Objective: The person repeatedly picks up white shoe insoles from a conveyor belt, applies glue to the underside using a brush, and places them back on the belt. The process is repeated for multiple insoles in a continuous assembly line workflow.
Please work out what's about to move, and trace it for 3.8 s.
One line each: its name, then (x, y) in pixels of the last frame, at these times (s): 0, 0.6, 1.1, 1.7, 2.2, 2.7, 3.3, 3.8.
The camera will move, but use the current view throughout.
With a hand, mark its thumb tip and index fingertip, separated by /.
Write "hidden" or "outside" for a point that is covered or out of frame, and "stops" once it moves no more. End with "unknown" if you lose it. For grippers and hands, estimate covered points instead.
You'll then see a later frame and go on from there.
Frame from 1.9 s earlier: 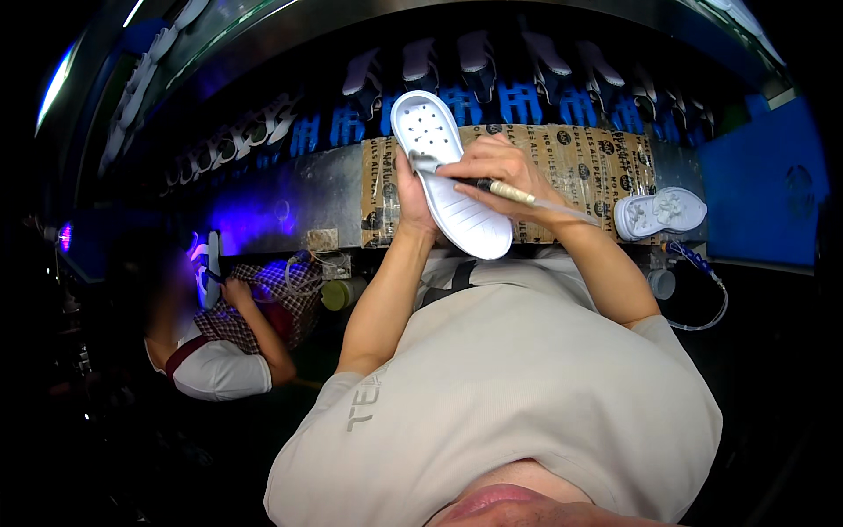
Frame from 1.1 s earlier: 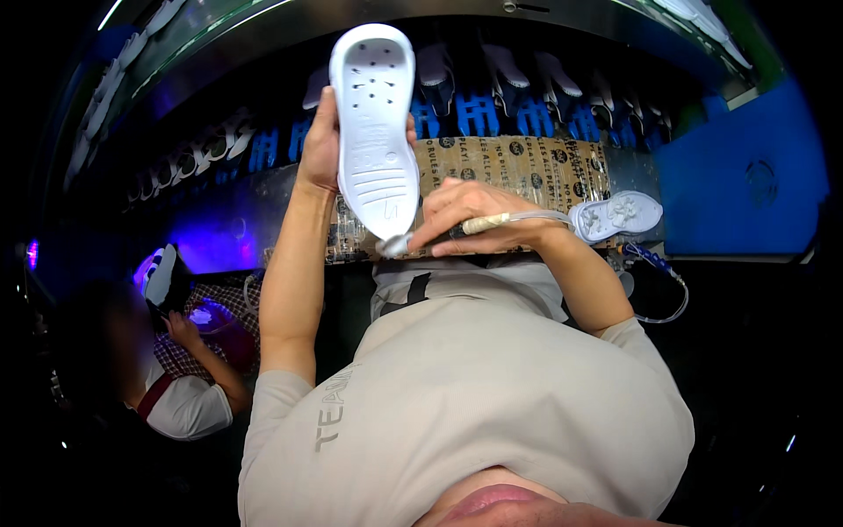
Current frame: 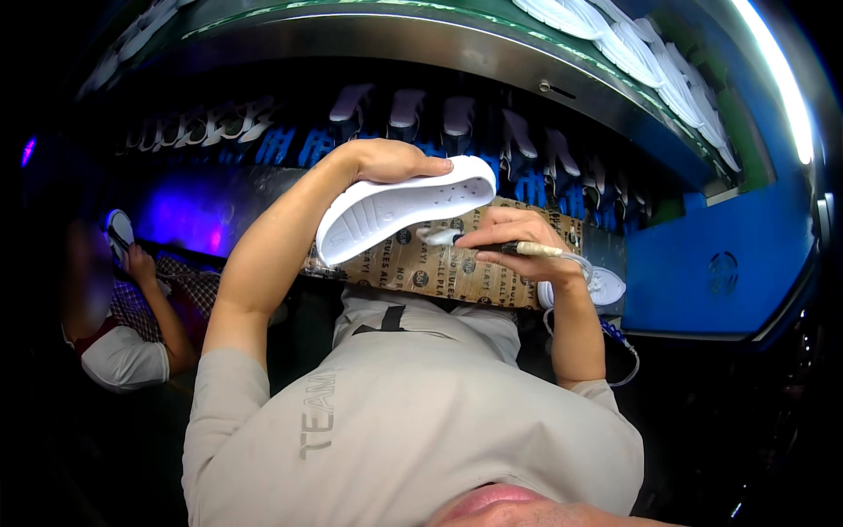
glue brush with hose: (490, 244) (505, 225) (508, 249) (488, 242) (464, 250) (463, 248) (501, 220) (459, 231)
white shoe sole: (406, 207) (389, 203) (407, 137) outside stops
white shoe sole: hidden hidden hidden hidden outside outside (307, 19) (394, 269)
left hand: (455, 168)/(431, 178) (433, 161)/(416, 178) (405, 76)/(463, 110) outside outside outside (207, 82)/(237, 53) (356, 220)/(415, 229)
right hand: (476, 263)/(462, 247) (491, 242)/(482, 221) (495, 268)/(491, 237) (478, 247)/(477, 230) (457, 255)/(457, 237) (452, 253)/(450, 234) (490, 217)/(490, 204) (443, 233)/(438, 220)

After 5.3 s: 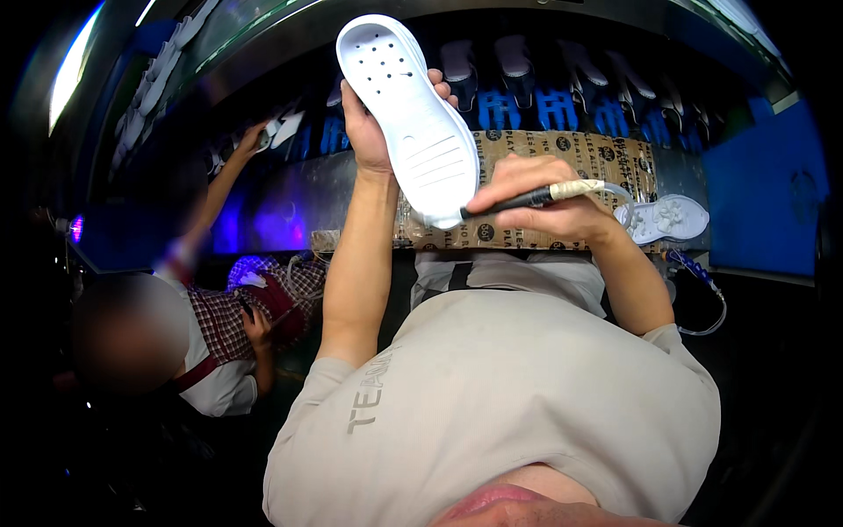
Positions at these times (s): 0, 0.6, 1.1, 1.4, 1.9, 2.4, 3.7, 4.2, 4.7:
glue brush with hose: (520, 200) (504, 193) (514, 175) (524, 175) (544, 148) (546, 166) (541, 184) (545, 178) (546, 159)
white shoe sole: (408, 121) (466, 123) (441, 156) (422, 167) (401, 162) (377, 174) outside stops
white shoe sole: hidden hidden hidden hidden hidden hidden (148, 93) (208, 60) (415, 220)
left hand: (346, 79)/(419, 54) (473, 59)/(494, 88) (475, 99)/(472, 116) (458, 109)/(455, 128) (397, 107)/(434, 118) (361, 199)/(401, 178) (146, 114)/(132, 122) (165, 112)/(153, 116) (369, 187)/(397, 167)
right hand: (495, 231)/(475, 208) (490, 212)/(471, 198) (510, 192)/(485, 180) (513, 193)/(492, 178) (527, 164)/(516, 145) (537, 171)/(534, 161) (528, 187)/(523, 174) (533, 183)/(530, 169) (541, 161)/(537, 149)

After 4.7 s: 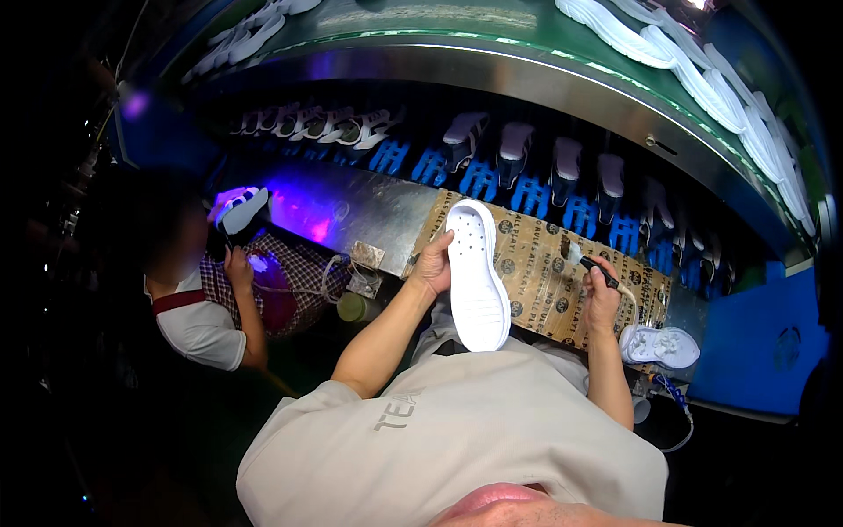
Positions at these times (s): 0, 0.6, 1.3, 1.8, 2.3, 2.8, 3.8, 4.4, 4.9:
glue brush with hose: (595, 269) (524, 247) (531, 273) (536, 310) (537, 300) (556, 286) (616, 263) (579, 272) (565, 284)
white shoe sole: (476, 275) (499, 263) (481, 231) (484, 185) (523, 216) (502, 228) (499, 169) (550, 11) (550, 11)
left hand: (452, 230)/(478, 223) (463, 216)/(508, 215) (446, 178)/(505, 181) (454, 120)/(523, 138) (562, 155)/(557, 180) (562, 183)/(539, 196) (537, 89)/(547, 128) outside outside
right hand: (592, 269)/(591, 258) (509, 247)/(504, 228) (506, 283)/(499, 263) (514, 330)/(503, 311) (520, 311)/(505, 292) (541, 297)/(527, 279) (591, 273)/(591, 248) (570, 275)/(570, 258) (556, 285)/(556, 270)

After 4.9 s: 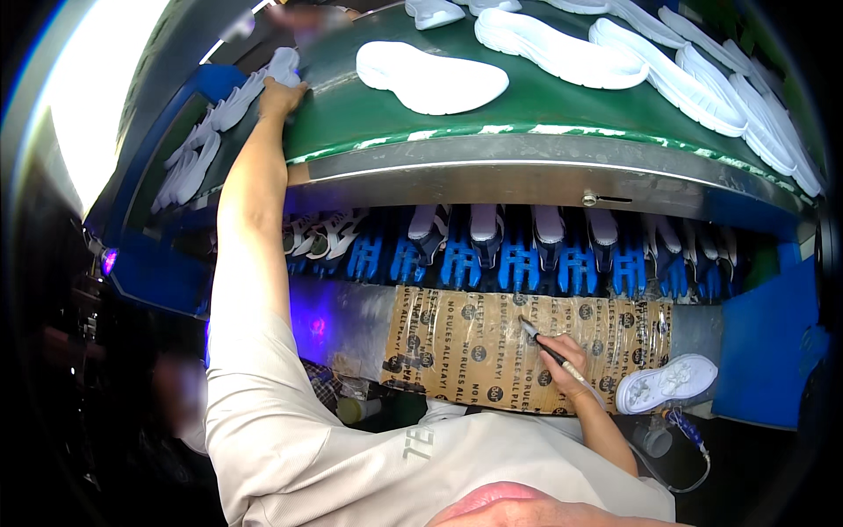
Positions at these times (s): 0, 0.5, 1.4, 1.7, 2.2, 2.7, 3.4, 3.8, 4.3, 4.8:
glue brush with hose: (553, 352) (555, 352) (576, 327) (554, 346) (466, 368) (449, 403) (463, 403) (475, 414) (492, 396) (522, 379)
white shoe sole: (282, 69) (289, 71) (339, 242) (445, 378) (446, 363) (422, 345) (421, 303) (454, 323) (430, 331) (407, 331)
left hand: (303, 83)/(263, 76) (301, 91)/(272, 88) (272, 284)/(286, 255) (390, 336)/(442, 325) (401, 324)/(451, 312) (376, 310)/(428, 300) (367, 256)/(438, 259) (465, 280)/(477, 290) (450, 300)/(457, 304) (424, 291)/(431, 304)
right hand: (544, 354)/(541, 340) (545, 355)/(543, 340) (566, 329)/(565, 316) (540, 349)/(538, 332) (453, 374)/(439, 359) (437, 408)/(421, 397) (447, 429)/(431, 416) (467, 416)/(444, 409) (479, 404)/(458, 394) (501, 398)/(489, 381)

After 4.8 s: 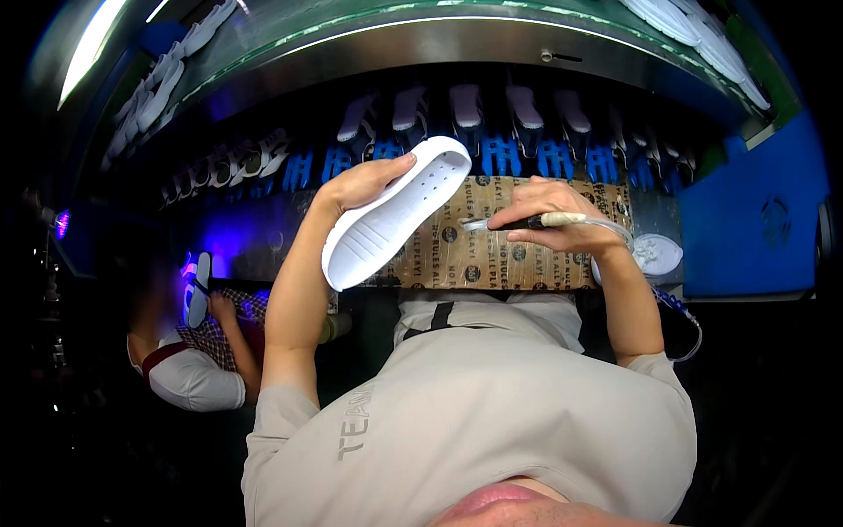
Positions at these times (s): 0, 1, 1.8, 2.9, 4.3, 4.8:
glue brush with hose: (524, 223) (516, 228) (519, 213) (465, 210) (467, 242) (488, 228)
white shoe sole: (395, 213) outside stops
white shoe sole: hidden (147, 111) (235, 70) (425, 232) (441, 195) (417, 215)
left hand: (419, 156)/(420, 178) (180, 86)/(157, 82) (178, 135)/(190, 123) (381, 199)/(428, 182) (440, 132)/(456, 154) (436, 156)/(437, 174)
right hand: (507, 245)/(493, 227) (508, 234)/(503, 220) (511, 218)/(507, 206) (442, 227)/(427, 209) (457, 266)/(438, 257) (473, 252)/(454, 235)

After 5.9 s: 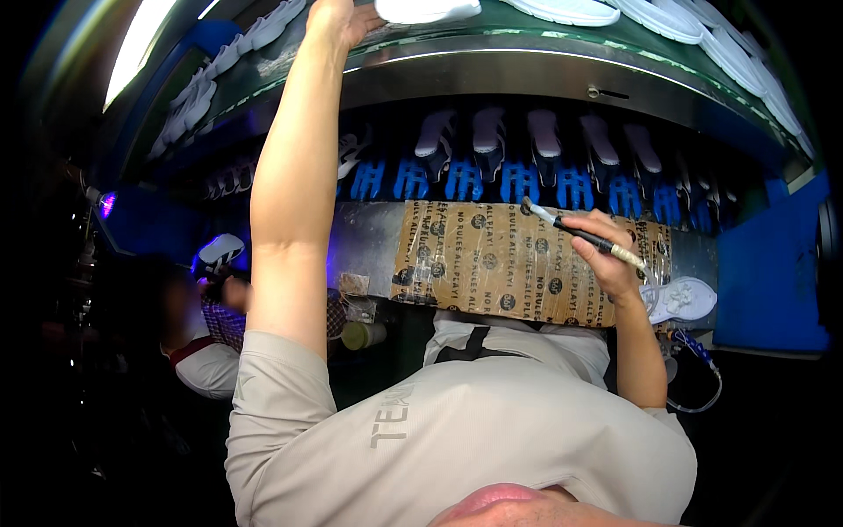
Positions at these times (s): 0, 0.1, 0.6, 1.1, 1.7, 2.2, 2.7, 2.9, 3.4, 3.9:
glue brush with hose: (584, 235) (581, 243) (561, 266) (562, 265) (568, 248) (572, 242) (495, 235) (496, 236) (488, 251) (499, 280)
white shoe sole: hidden hidden (262, 35) (263, 32) (332, 66) (466, 284) (474, 259) (471, 258) (442, 235) (424, 193)
left hand: outside (344, 7)/(348, 11) (274, 49)/(253, 45) (278, 50)/(245, 57) (263, 114)/(268, 96) (420, 242)/(474, 236) (429, 222)/(475, 211) (423, 216)/(472, 204) (395, 195)/(450, 181) (372, 146)/(442, 138)
right hand: (573, 244)/(568, 222) (570, 250)/(566, 230) (555, 272)/(552, 253) (555, 270)/(551, 252) (556, 251)/(555, 237) (558, 242)/(554, 230) (482, 246)/(470, 227) (479, 249)/(467, 232) (466, 274)/(454, 256) (479, 305)/(462, 285)

